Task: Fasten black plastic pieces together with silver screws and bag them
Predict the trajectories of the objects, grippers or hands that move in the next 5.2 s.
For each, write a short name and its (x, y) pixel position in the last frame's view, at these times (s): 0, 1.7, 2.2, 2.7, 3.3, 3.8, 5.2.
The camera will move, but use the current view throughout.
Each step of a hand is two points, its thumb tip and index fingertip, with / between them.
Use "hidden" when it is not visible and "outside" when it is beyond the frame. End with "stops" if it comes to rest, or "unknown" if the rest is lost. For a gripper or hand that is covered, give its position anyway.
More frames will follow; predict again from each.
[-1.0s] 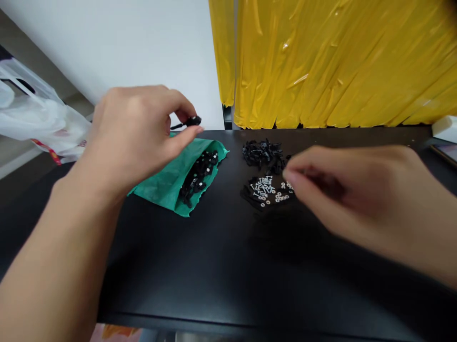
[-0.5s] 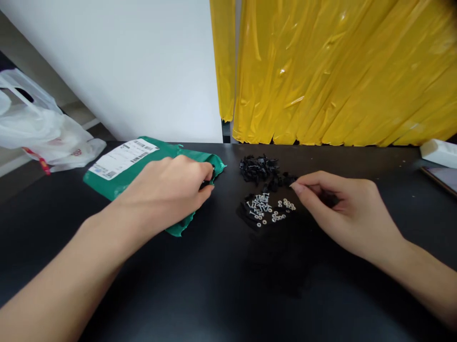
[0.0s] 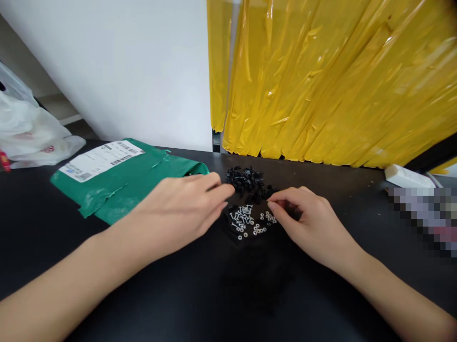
right hand: (273, 203)/(267, 206) (268, 210)/(260, 201) (280, 201)/(262, 194) (269, 210)/(268, 212) (275, 194)/(255, 190) (263, 197)/(258, 200) (259, 224)/(266, 225)

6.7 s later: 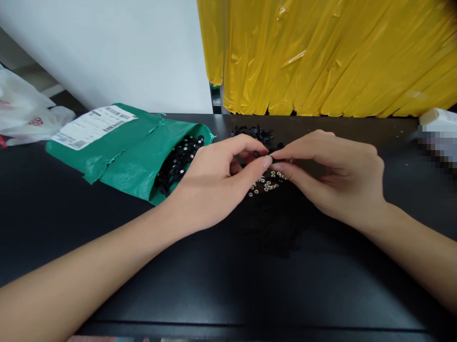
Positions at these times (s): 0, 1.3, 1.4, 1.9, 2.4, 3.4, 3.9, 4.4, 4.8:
small black plastic piece: (270, 159) (258, 147) (254, 139) hidden hidden hidden hidden hidden hidden
left hand: (270, 162)/(271, 160) (270, 154)/(269, 163) (266, 145)/(270, 151) (241, 125)/(244, 114) (242, 131)/(234, 123) (254, 143)/(248, 134) (253, 146)/(248, 147) (258, 151)/(254, 149) (258, 153)/(255, 152)
right hand: (276, 162)/(268, 168) (272, 167)/(264, 173) (267, 176)/(260, 174) (272, 169)/(269, 168) (272, 167)/(271, 171) (269, 172)/(275, 172) (277, 160)/(280, 165) (279, 167)/(280, 171) (280, 168)/(278, 173)

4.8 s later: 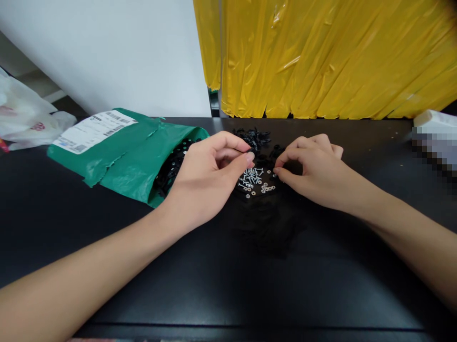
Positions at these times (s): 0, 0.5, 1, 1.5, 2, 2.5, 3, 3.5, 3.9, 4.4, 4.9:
small black plastic piece: hidden hidden (256, 157) (262, 164) (266, 164) (266, 158) (262, 161) (260, 163) (261, 161) (251, 154) (247, 149)
small silver washer: (275, 174) (279, 158) (271, 155) (263, 159) hidden hidden hidden hidden hidden hidden hidden
left hand: (255, 156)/(251, 155) (254, 157)/(251, 155) (256, 164)/(254, 157) (267, 171)/(262, 160) (260, 171)/(268, 162) (261, 164)/(261, 165) (254, 169)/(261, 173) (257, 171)/(266, 169) (261, 171)/(265, 164) (256, 162)/(252, 159) (249, 160)/(253, 149)
right hand: (277, 169)/(276, 175) (283, 155)/(285, 162) (277, 155)/(269, 150) (265, 168)/(264, 164) (270, 162)/(269, 160) (273, 155)/(272, 151) (273, 157)/(270, 154) (268, 157)/(266, 157) (273, 160)/(268, 162) (278, 162)/(274, 162) (297, 172)/(303, 179)

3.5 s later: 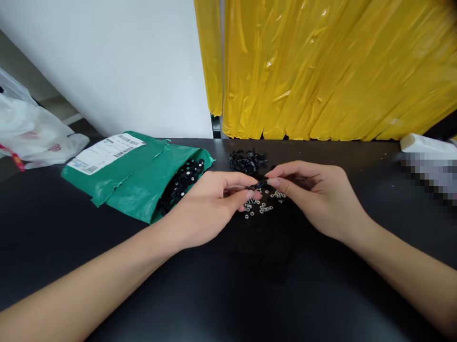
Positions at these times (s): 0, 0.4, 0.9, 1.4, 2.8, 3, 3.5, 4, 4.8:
small black plastic piece: (258, 185) (260, 184) (250, 177) (247, 172) (265, 203) (269, 204) (264, 182) (261, 199) (266, 199)
left hand: (257, 193)/(265, 190) (260, 193)/(264, 186) (255, 185)/(251, 182) (249, 182)/(252, 172) (269, 210)/(255, 210) (269, 212)/(256, 212) (265, 190)/(262, 179) (256, 194)/(270, 194) (259, 199)/(269, 200)
right hand: (266, 181)/(264, 180) (270, 183)/(266, 185) (276, 183)/(272, 183) (295, 192)/(301, 198) (280, 203)/(280, 202) (281, 194)/(277, 192) (277, 193)/(275, 188) (261, 205)/(260, 199) (262, 203)/(264, 208)

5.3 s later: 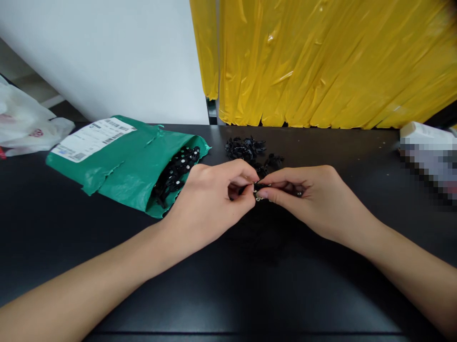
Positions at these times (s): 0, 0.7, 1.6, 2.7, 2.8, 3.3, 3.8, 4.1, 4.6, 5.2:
small black plastic piece: (259, 187) (260, 188) (264, 175) (271, 170) (273, 179) (253, 161) (235, 145) (243, 159) (266, 174) (267, 179)
left hand: (248, 188)/(256, 187) (252, 190)/(255, 191) (267, 180)/(261, 174) (273, 171)/(271, 170) (279, 177)/(272, 172) (270, 174)/(265, 185) (243, 147)/(249, 151) (250, 162)/(255, 160) (268, 179)/(243, 174) (269, 185)/(242, 178)
right hand: (259, 193)/(255, 194) (264, 190)/(254, 196) (262, 194)/(265, 194) (263, 174)/(276, 203) (261, 177)/(273, 205) (264, 183)/(263, 198) (289, 159)/(292, 166) (294, 195)/(297, 197) (275, 172)/(277, 172) (266, 173)/(263, 176)

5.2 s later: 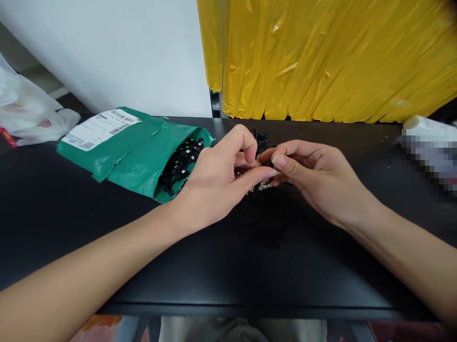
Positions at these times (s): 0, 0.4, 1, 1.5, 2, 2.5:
small black plastic piece: (269, 164) (268, 164) (269, 167) (272, 168) (284, 179) (260, 161)
left hand: (271, 171)/(246, 163) (282, 170)/(248, 166) (275, 178)/(254, 173) (274, 176)/(266, 164) (292, 175)/(297, 198) (265, 175)/(259, 169)
right hand: (269, 157)/(266, 162) (267, 162)/(271, 167) (266, 169)/(274, 160) (269, 179)/(264, 168) (287, 182)/(283, 166) (274, 169)/(268, 167)

